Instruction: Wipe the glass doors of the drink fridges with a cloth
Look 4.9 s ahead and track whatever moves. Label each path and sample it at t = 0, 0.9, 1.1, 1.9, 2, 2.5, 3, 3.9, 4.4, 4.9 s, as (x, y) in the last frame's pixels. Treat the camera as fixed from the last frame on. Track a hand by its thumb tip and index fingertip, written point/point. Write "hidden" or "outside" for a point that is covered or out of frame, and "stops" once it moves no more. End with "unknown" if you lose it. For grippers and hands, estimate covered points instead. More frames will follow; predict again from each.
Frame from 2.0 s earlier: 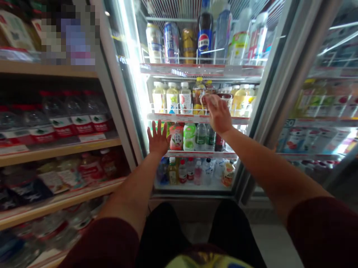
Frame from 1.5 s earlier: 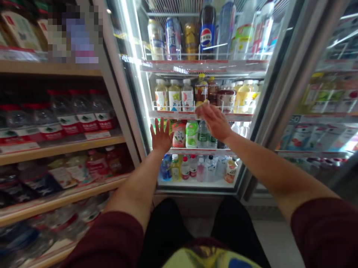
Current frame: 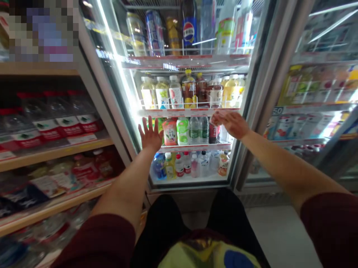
beige patterned cloth: (218, 118) (187, 136) (171, 101) (169, 142) (171, 150) (189, 123) (176, 95) (148, 96) (148, 107) (189, 146)
left hand: (162, 130)/(157, 119) (184, 145)/(189, 135) (178, 122)/(177, 108) (173, 151)/(172, 140) (173, 158)/(175, 148) (189, 137)/(192, 124) (184, 120)/(184, 104) (165, 120)/(159, 102) (162, 128)/(158, 113) (195, 158)/(191, 142)
right hand: (222, 122)/(214, 116) (207, 139)/(202, 125) (206, 141)/(203, 125) (206, 144)/(203, 126) (206, 144)/(203, 127) (208, 148)/(204, 131) (212, 147)/(205, 131) (213, 147)/(205, 133) (214, 147)/(206, 132) (199, 149)/(197, 137)

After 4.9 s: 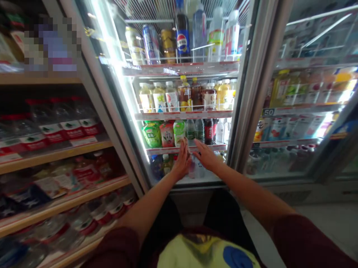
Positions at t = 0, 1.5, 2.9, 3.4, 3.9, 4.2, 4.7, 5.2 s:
beige patterned cloth: (185, 147) (186, 131) (195, 139) (195, 134) (202, 117) (195, 135) (188, 130) (182, 115)
left hand: (190, 158)/(186, 143) (165, 134)/(161, 121) stops
right hand: (195, 150)/(192, 138) (197, 131)/(185, 132) (204, 138)/(195, 139) (205, 135)/(195, 135) (210, 126)/(198, 121) (207, 134)/(195, 133) (198, 132)/(184, 130) (193, 123)/(180, 120)

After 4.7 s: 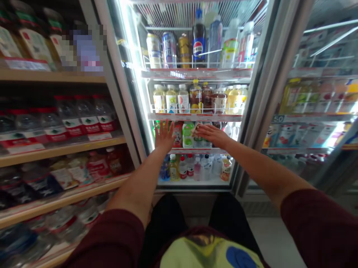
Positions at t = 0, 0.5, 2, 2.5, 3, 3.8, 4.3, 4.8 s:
beige patterned cloth: (197, 132) (193, 117) (213, 104) (211, 107) (205, 117) (209, 107) (210, 107) (203, 100)
right hand: (207, 134)/(194, 131) (203, 125)/(191, 121) (213, 125)/(202, 120) (213, 129)/(202, 124) (213, 133)/(201, 127) (215, 125)/(203, 118) (212, 125)/(202, 120) (205, 123)/(194, 117)

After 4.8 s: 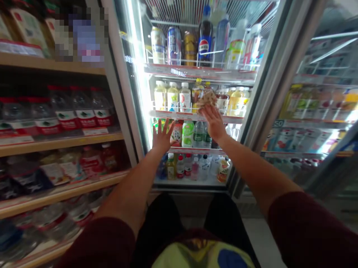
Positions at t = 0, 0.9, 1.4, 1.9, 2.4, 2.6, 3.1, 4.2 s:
beige patterned cloth: (206, 100) (193, 119) (194, 121) (199, 129) (199, 119) (210, 98) (206, 105) (200, 116)
right hand: (207, 124)/(196, 117) (197, 126)/(190, 125) (202, 126)/(189, 120) (207, 129)/(193, 128) (208, 123)/(194, 121) (213, 111)/(202, 102) (211, 116)/(200, 108) (207, 123)/(196, 119)

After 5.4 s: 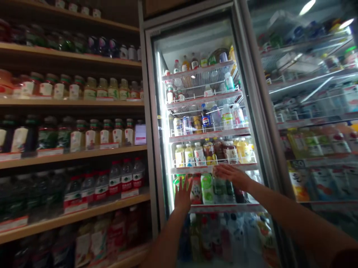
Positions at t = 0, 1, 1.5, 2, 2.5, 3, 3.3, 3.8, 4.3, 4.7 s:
beige patterned cloth: (219, 171) (213, 189) (208, 174) (200, 182) (202, 205) (198, 207) (179, 172) (179, 175) (190, 189) (202, 212)
left hand: (192, 198)/(193, 178) (219, 201)/(220, 188) (206, 180)/(206, 170) (197, 187)/(204, 180) (202, 209)/(206, 201) (204, 213)/(205, 204) (195, 183)/(189, 172) (196, 189)/(190, 179) (204, 204)/(201, 191) (212, 220)/(210, 208)
right hand: (230, 173)/(215, 170) (219, 197)/(207, 188) (236, 196)/(233, 182) (235, 195)/(233, 182) (237, 197)/(234, 184) stops

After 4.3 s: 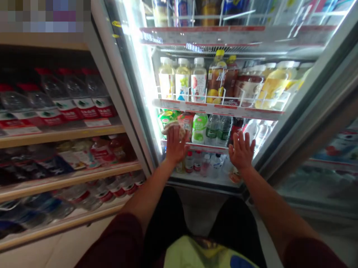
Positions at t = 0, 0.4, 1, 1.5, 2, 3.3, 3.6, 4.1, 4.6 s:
beige patterned cloth: (175, 130) (185, 151) (194, 129) (194, 110) (196, 100) (158, 71) (172, 105) (192, 97) (199, 94)
left hand: (189, 146)/(188, 134) (194, 158)/(194, 148) (203, 144)/(206, 133) (203, 129)/(205, 114) (207, 122)/(208, 106) (183, 103)/(177, 81) (185, 125)/(187, 110) (202, 120)/(201, 95) (177, 117)/(170, 99)
right hand: (229, 146)/(232, 133) (229, 145)/(230, 133) (239, 113)/(242, 93) (234, 101)/(238, 80) (234, 101)/(238, 80) (235, 102)/(240, 82) (235, 103)/(240, 81) (216, 107)/(212, 85) (203, 104)/(193, 96)

